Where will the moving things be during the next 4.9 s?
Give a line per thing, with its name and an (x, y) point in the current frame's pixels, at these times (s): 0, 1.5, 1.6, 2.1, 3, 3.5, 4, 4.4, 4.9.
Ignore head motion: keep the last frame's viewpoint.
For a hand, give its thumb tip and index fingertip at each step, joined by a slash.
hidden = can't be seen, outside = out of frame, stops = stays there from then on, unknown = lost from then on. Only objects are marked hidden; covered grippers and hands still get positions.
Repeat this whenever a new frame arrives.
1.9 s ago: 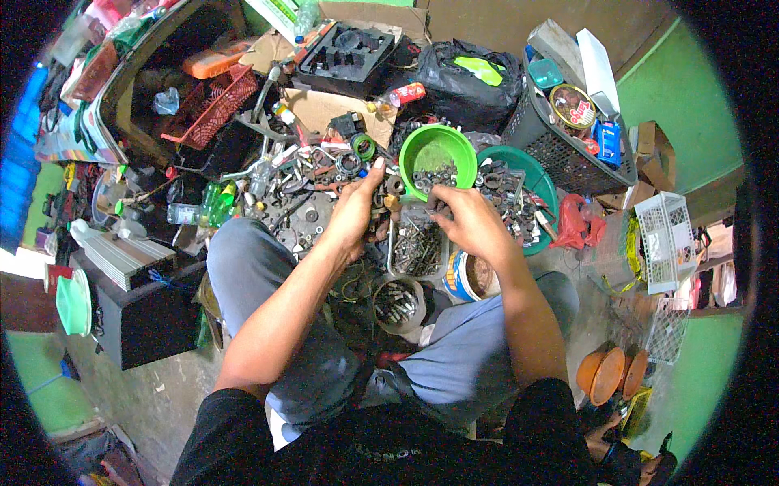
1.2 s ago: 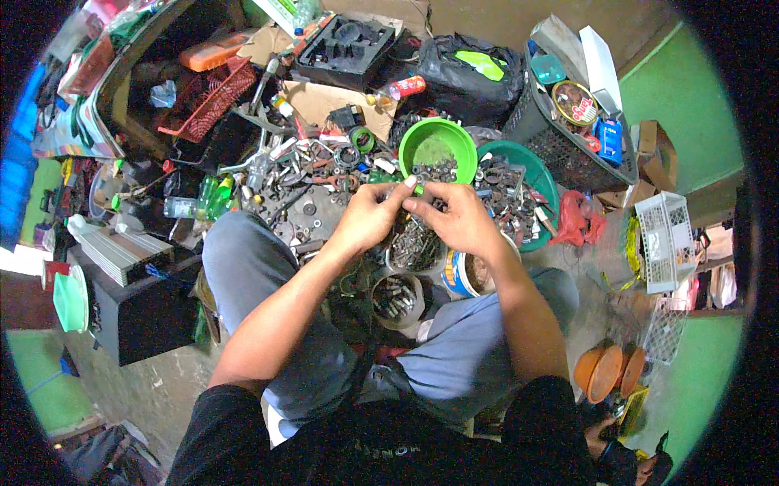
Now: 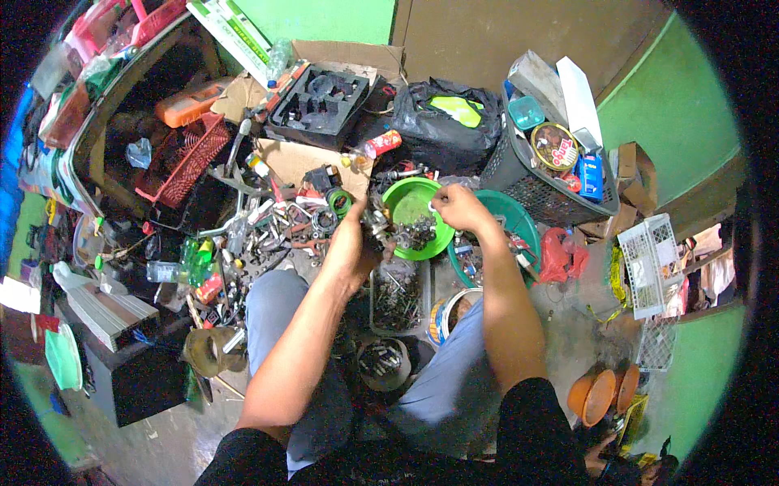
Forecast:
handful of small metal parts with a brass fitting: (379, 226) (321, 233) (324, 237) (374, 242) (376, 263) (367, 281) (396, 278) (407, 275) (405, 254)
left hand: (364, 195)/(385, 210) (298, 207)/(330, 218) (299, 208)/(331, 222) (367, 221)/(381, 241) (374, 231)/(384, 248) (365, 242)/(380, 263) (387, 250)/(398, 270) (400, 258)/(406, 273) (389, 227)/(408, 244)
right hand: (435, 204)/(437, 202) (329, 239)/(319, 213) (330, 239)/(323, 213) (384, 230)/(375, 214) (411, 237)/(415, 241) (424, 287)/(428, 275) (400, 286)/(408, 259) (422, 264)/(420, 258) (443, 216)/(430, 219)

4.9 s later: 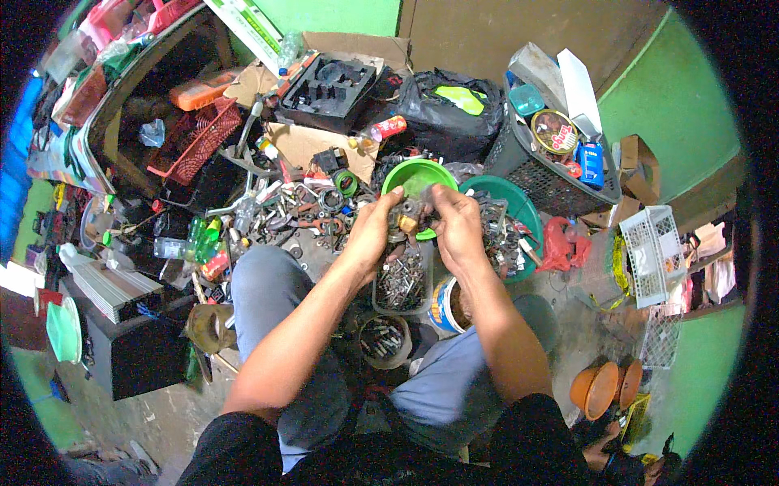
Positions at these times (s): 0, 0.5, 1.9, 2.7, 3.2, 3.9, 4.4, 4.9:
handful of small metal parts with a brass fitting: (408, 219) (402, 211) (397, 222) (550, 213) (570, 250) (514, 210) (428, 194) (414, 191)
left hand: (393, 190)/(411, 209) (390, 182)/(407, 206) (380, 197)/(401, 210) (404, 222)/(413, 213) (483, 245)/(469, 240) (522, 225)/(504, 207) (420, 200)/(410, 188) (401, 196)/(390, 188)
right hand: (445, 185)/(432, 188) (446, 195)/(443, 199) (406, 209)/(405, 200) (569, 210)/(563, 205) (585, 248)/(580, 244) (529, 204)/(526, 201) (447, 180)/(443, 180) (424, 177)/(416, 176)

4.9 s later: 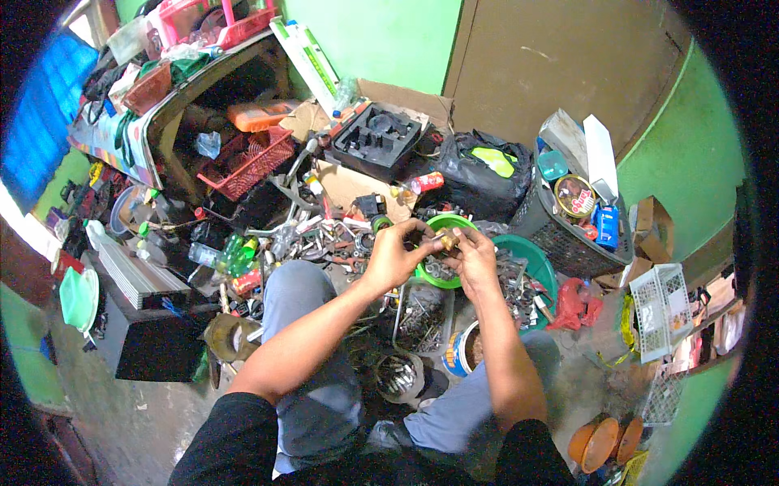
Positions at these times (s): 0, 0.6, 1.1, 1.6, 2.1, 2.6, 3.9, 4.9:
handful of small metal parts with a brass fitting: (447, 241) (489, 263) (588, 293) (573, 286) (543, 272) (521, 272) (448, 270) (468, 279)
left hand: (436, 243)/(427, 235) (477, 269)/(473, 264) (506, 295)/(500, 294) (517, 288)/(510, 287) (541, 279)/(536, 264) (516, 281)/(520, 264) (440, 262)/(432, 253) (458, 261)/(457, 269)
right hand: (456, 229)/(449, 228) (505, 253)/(507, 252) (598, 292)/(597, 291) (581, 280)/(578, 280) (555, 266)/(546, 264) (531, 268)/(519, 257) (468, 252)/(444, 255) (486, 262)/(468, 265)

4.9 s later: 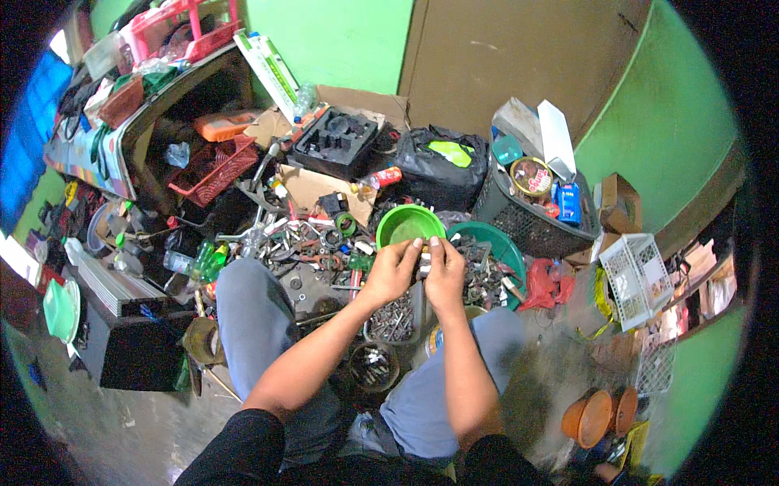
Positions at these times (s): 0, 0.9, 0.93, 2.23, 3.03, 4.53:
handful of small metal parts with a brass fitting: (425, 258) (539, 317) (540, 318) (513, 295) (481, 278) (435, 289)
left hand: (412, 241)/(414, 250) (474, 285)/(464, 278) (475, 285)/(465, 277) (395, 292)/(390, 299) (381, 276)/(385, 288) (439, 301)/(438, 274)
right hand: (440, 239)/(425, 245) (554, 311)/(545, 309) (554, 311)/(545, 308) (522, 285)/(513, 284) (489, 269)/(476, 274) (443, 279)/(438, 277)

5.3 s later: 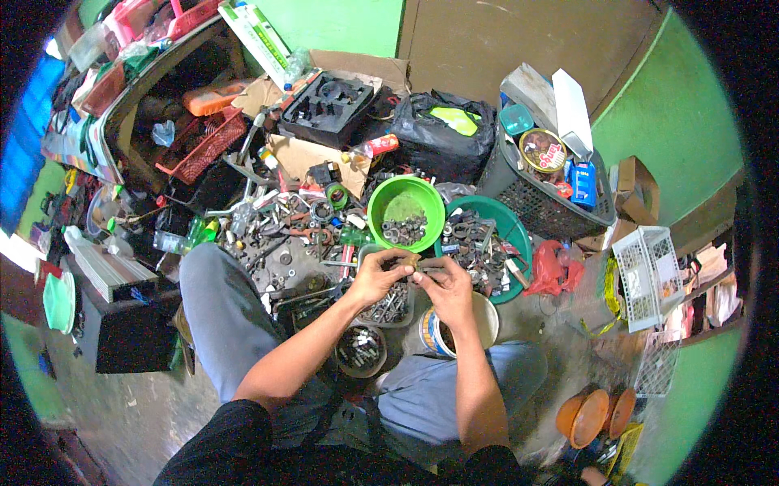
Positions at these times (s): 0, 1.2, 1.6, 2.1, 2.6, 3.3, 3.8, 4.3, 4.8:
handful of small metal parts with a brass fitting: (411, 262) (415, 271) (409, 269) (414, 272) (415, 269) (418, 272) (396, 254) (385, 258) (398, 265)
left hand: (413, 269)/(413, 257) (415, 269)/(414, 260) (409, 263)/(407, 261) (412, 265)/(412, 262) (416, 267)/(413, 258) (417, 272)/(414, 261) (407, 253)/(411, 246) (397, 253)/(402, 248) (404, 261)/(411, 254)
right hand: (418, 275)/(422, 264) (420, 274)/(420, 268) (414, 271)/(414, 265) (420, 271)/(419, 268) (419, 270)/(419, 264) (423, 270)/(422, 267) (462, 254)/(457, 252) (492, 273)/(493, 272) (476, 265)/(474, 261)

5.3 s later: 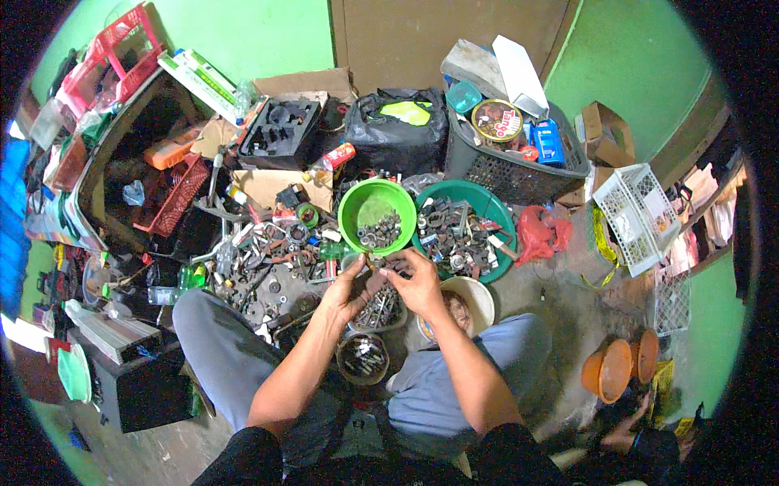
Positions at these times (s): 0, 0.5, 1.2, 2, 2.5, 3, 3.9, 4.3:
handful of small metal parts with a brass fitting: (369, 279) (374, 287) (383, 292) (393, 274) (356, 278) (319, 289) hidden hidden
left hand: (363, 256)/(366, 252) (372, 258)/(383, 265) (382, 272)/(386, 277) (383, 272)/(385, 275) (276, 279)/(276, 273) (236, 314)/(229, 310) (265, 333)/(254, 326) (262, 332)/(252, 327)
right hand: (387, 271)/(392, 257) (403, 266)/(405, 259) (434, 265)/(438, 259) (387, 285)/(392, 264) (346, 289)/(355, 269) (314, 299)/(319, 280) (289, 316)/(278, 309) (294, 298)/(290, 285)

